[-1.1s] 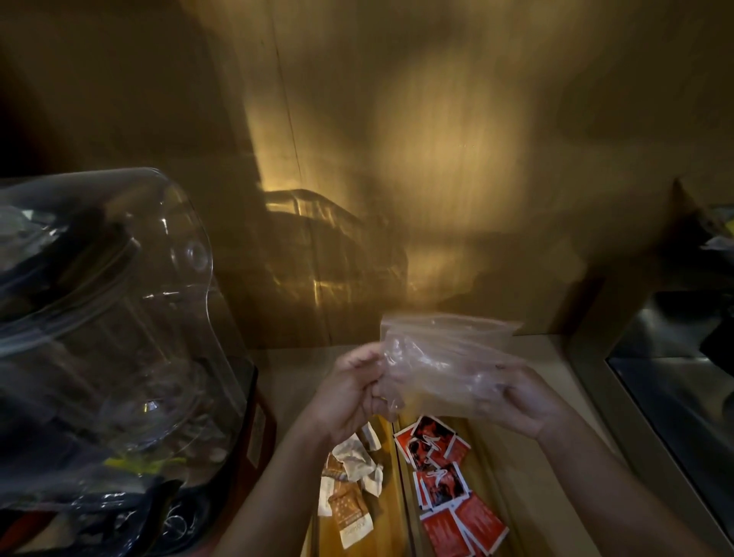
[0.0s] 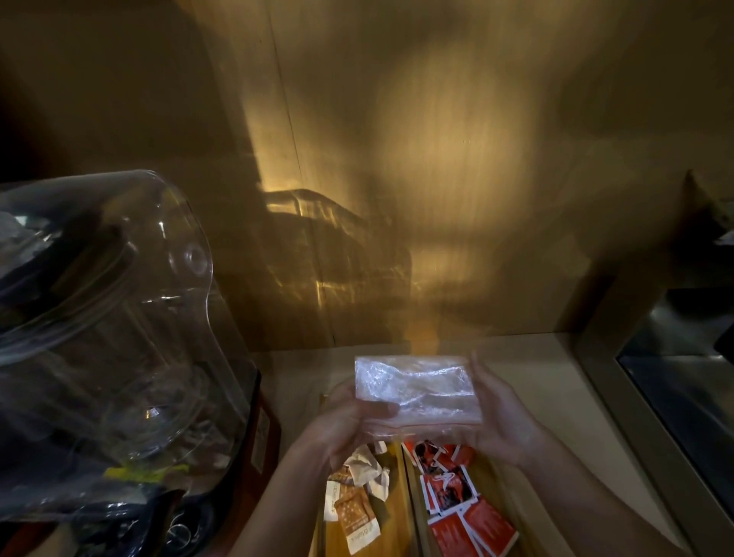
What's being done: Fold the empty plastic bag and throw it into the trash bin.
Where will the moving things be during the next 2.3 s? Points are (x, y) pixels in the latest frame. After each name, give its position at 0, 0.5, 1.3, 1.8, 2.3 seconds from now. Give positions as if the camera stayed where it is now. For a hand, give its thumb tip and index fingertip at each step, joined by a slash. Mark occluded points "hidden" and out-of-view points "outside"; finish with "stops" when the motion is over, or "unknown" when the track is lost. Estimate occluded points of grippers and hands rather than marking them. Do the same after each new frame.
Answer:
clear plastic zip bag: (417, 395) (399, 407) outside outside outside
left hand: (400, 420)/(397, 387) (382, 441)/(373, 403) outside outside outside
right hand: (461, 351)/(423, 367) (419, 431)/(421, 403) (341, 537)/(330, 520) outside outside

